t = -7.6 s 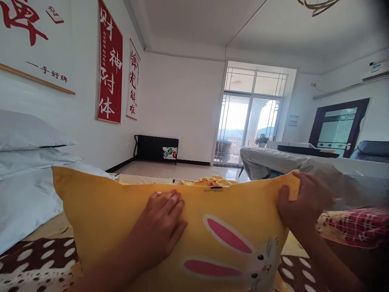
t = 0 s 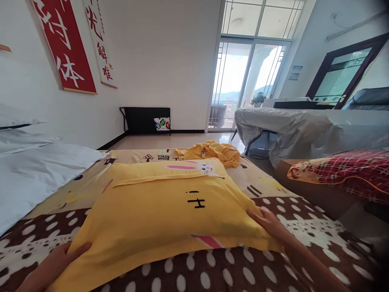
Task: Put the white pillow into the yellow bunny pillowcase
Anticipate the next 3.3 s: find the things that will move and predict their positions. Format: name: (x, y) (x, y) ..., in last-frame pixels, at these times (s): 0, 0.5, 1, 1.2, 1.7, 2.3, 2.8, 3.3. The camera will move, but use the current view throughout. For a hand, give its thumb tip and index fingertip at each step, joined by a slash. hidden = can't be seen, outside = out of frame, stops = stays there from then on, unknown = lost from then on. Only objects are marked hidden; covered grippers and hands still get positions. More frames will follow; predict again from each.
pillow in yellow bunny pillowcase: (167, 209) (167, 208) (168, 207) (168, 191) (166, 206) (165, 193) (163, 203) (165, 198)
right hand: (249, 213)/(249, 217) (262, 223)/(262, 232) (244, 220)/(241, 222) (242, 195)/(243, 194) (228, 214)/(222, 216) (207, 228)/(209, 243) (195, 213)/(184, 201) (229, 211)/(219, 197)

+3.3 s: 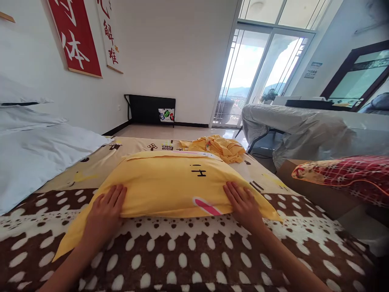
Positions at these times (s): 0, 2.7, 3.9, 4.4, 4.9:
pillow in yellow bunny pillowcase: (171, 184) (174, 189) (174, 198) (172, 195) (177, 199)
left hand: (120, 212)/(129, 192) (124, 186)/(125, 168) (92, 246)/(98, 221) (92, 252)/(92, 227) (118, 238)/(122, 198)
right hand: (232, 202)/(224, 187) (242, 184)/(242, 174) (246, 218)/(247, 204) (252, 220)/(248, 213) (248, 203)/(248, 184)

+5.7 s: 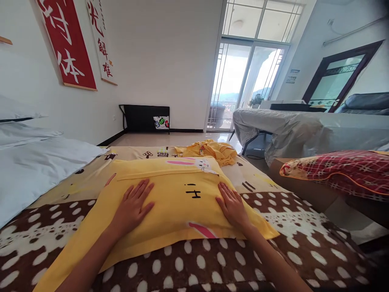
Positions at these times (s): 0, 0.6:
right hand: (217, 196)/(217, 183) (203, 189)/(203, 176)

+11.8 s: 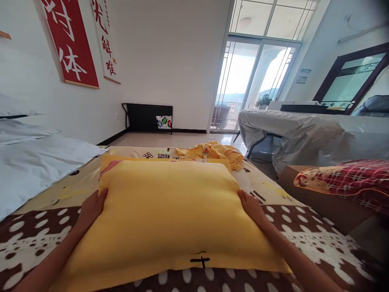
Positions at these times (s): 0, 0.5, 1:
left hand: (109, 188)/(107, 197) (140, 174)/(144, 164) (170, 180)/(169, 171)
right hand: (240, 191)/(236, 195) (212, 170)/(211, 161) (175, 179)/(177, 172)

